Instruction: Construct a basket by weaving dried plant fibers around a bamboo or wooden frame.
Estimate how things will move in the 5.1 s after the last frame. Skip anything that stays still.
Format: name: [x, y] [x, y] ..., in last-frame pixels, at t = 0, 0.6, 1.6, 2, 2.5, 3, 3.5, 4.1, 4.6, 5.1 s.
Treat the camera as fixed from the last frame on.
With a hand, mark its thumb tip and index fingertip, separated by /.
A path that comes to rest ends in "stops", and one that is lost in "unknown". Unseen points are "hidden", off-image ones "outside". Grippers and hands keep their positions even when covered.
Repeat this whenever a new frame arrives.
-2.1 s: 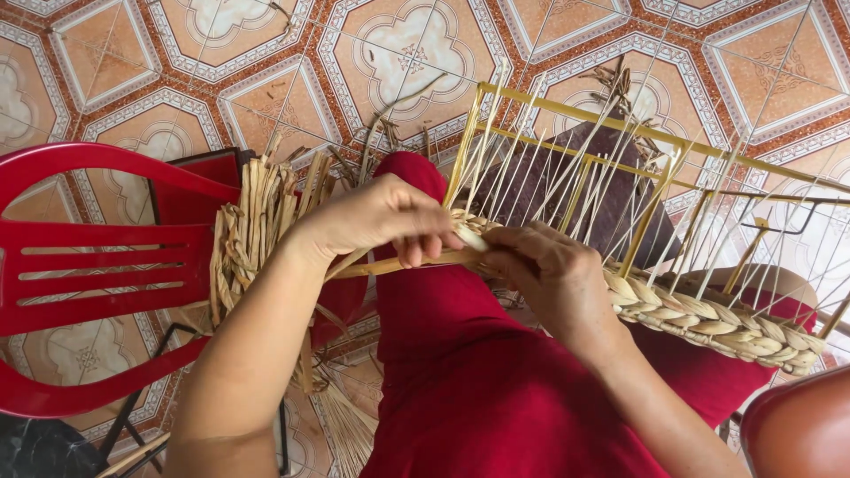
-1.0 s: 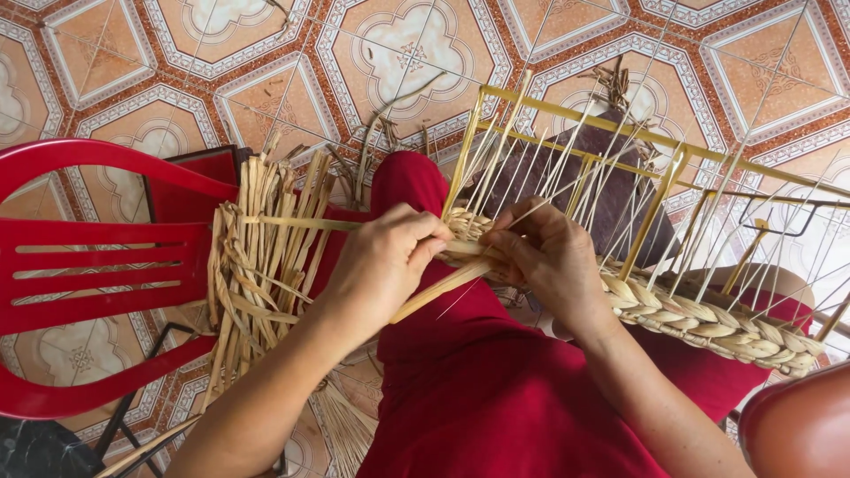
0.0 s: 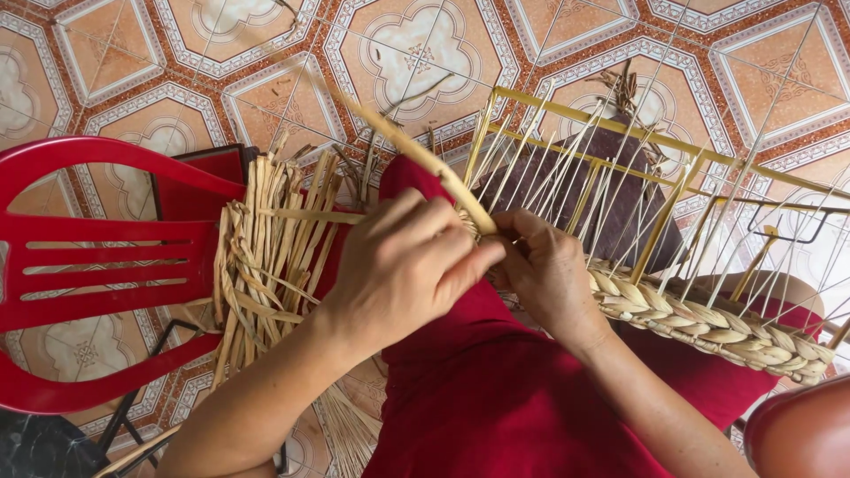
partly woven basket with yellow frame: [651, 246] [650, 241] [644, 239] [660, 247] [648, 251] [632, 257] [665, 243] [699, 185] [686, 256] [685, 245]
long dried fiber strand: [319, 215] hidden hidden [466, 124] [407, 175] [350, 202] [388, 218] [480, 257] [554, 251] [570, 245]
short dried fiber strand: [405, 143] [358, 324] [422, 218] [433, 250] [400, 283] [341, 334] [424, 344] [680, 374] [735, 455] [701, 429]
left hand: [493, 252]/[473, 232] [489, 248]/[497, 225] [436, 231]/[435, 219] [452, 208]/[462, 199] [426, 197]/[444, 204] [438, 255]/[431, 228] [436, 230]/[434, 229] [436, 92]/[458, 67] [503, 228]/[534, 201] [512, 230]/[536, 213]
right hand: [486, 241]/[488, 229] [492, 237]/[485, 224] [446, 246]/[453, 216] [478, 223]/[492, 195] [475, 215]/[466, 212] [478, 216]/[472, 187] [440, 228]/[471, 175] [833, 363]/outside [815, 380]/[830, 302] [782, 366]/[810, 315]

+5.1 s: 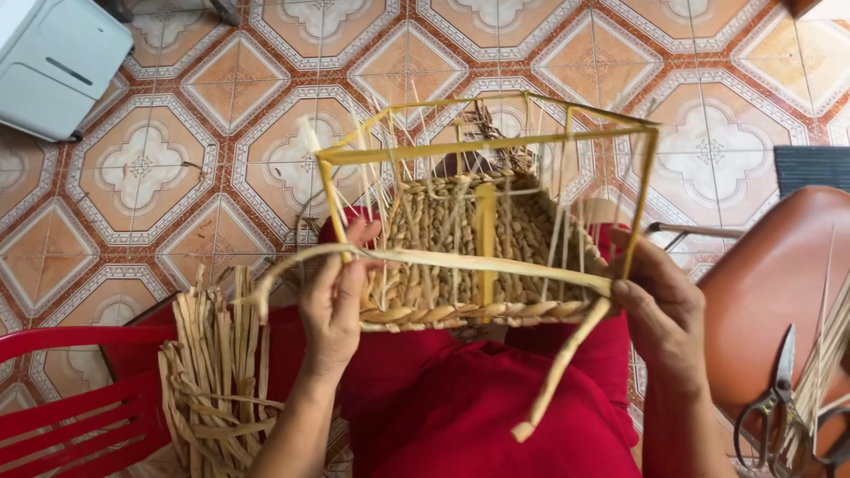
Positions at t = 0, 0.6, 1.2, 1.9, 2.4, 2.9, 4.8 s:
long dried fiber strand: [432, 260] [432, 316] [708, 188] [430, 334] hidden hidden hidden
short dried fiber strand: [560, 365] [556, 369] [567, 398] [555, 330] [547, 280] [536, 312] hidden
left hand: [354, 270]/[369, 249] [424, 330]/[432, 332] [609, 328]/[606, 316] [563, 354]/[562, 303] [508, 260]/[546, 281] [585, 349]/[587, 316] outside
right hand: [621, 285]/[623, 236] [630, 301]/[637, 265] [618, 295]/[617, 278] [601, 289]/[600, 279] [572, 303]/[578, 284] [575, 306]/[570, 288] unknown

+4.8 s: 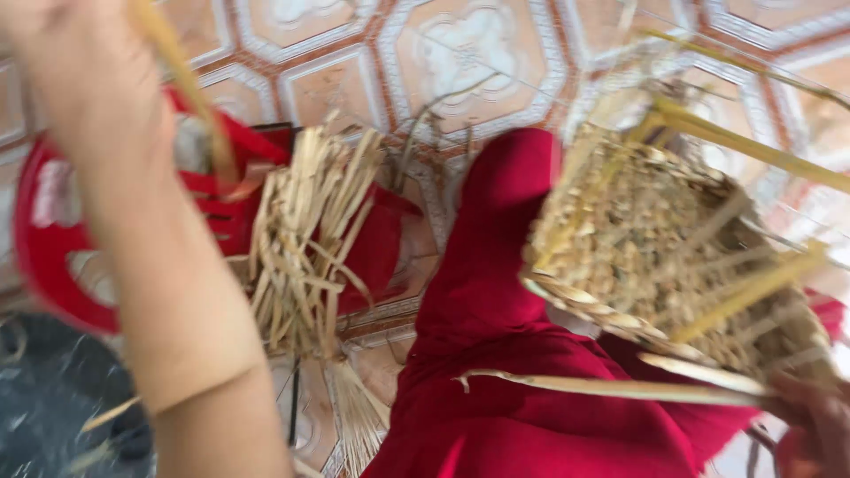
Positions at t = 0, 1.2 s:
flat yellowish dried fiber strand: [186, 80] [502, 311]
left hand: [152, 5]/[131, 5] [738, 401]/[742, 376]

